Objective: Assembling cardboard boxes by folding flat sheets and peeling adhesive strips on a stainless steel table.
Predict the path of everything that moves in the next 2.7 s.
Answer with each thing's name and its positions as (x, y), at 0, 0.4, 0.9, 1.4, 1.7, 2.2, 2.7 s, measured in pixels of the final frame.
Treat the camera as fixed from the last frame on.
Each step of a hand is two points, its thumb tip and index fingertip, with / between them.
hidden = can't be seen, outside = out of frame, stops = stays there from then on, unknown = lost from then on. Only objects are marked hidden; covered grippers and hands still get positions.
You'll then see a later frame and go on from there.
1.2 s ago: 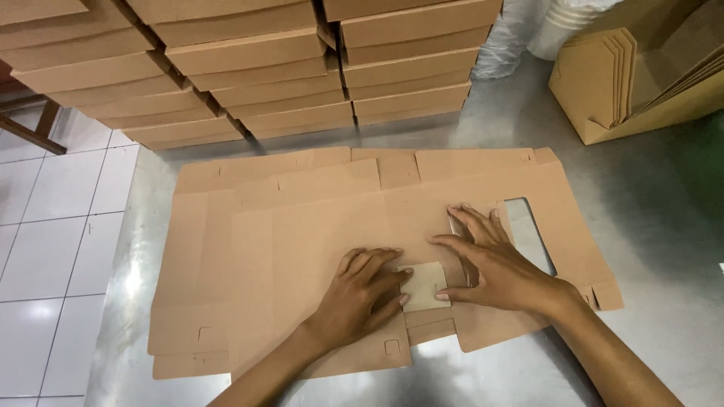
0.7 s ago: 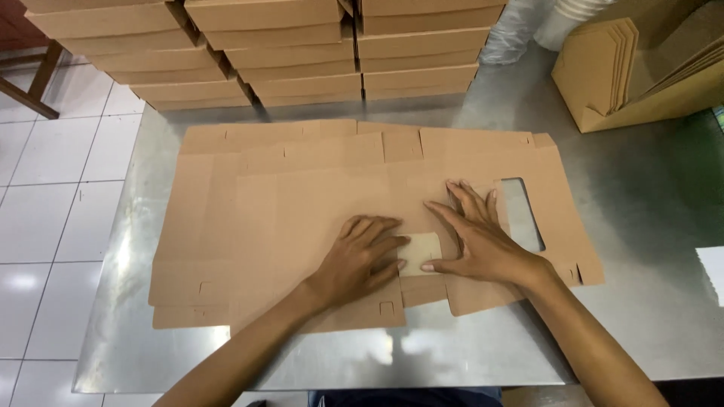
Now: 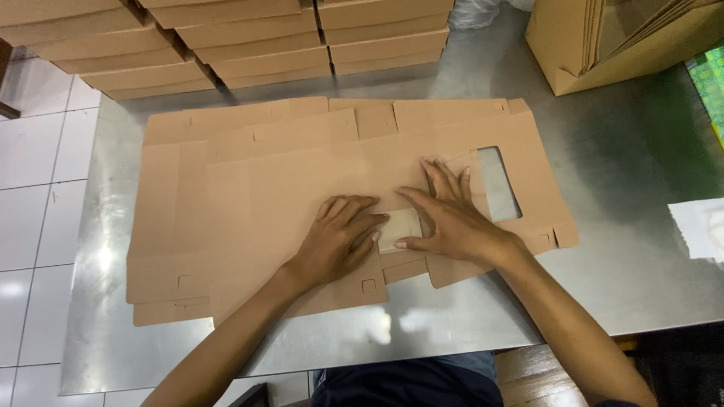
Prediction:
right hand: (402, 247)/(399, 193) (415, 243)/(409, 187) (399, 245)/(400, 180) (400, 242)/(400, 183) (425, 237)/(422, 171) (414, 239)/(415, 165) (380, 237)/(383, 186)

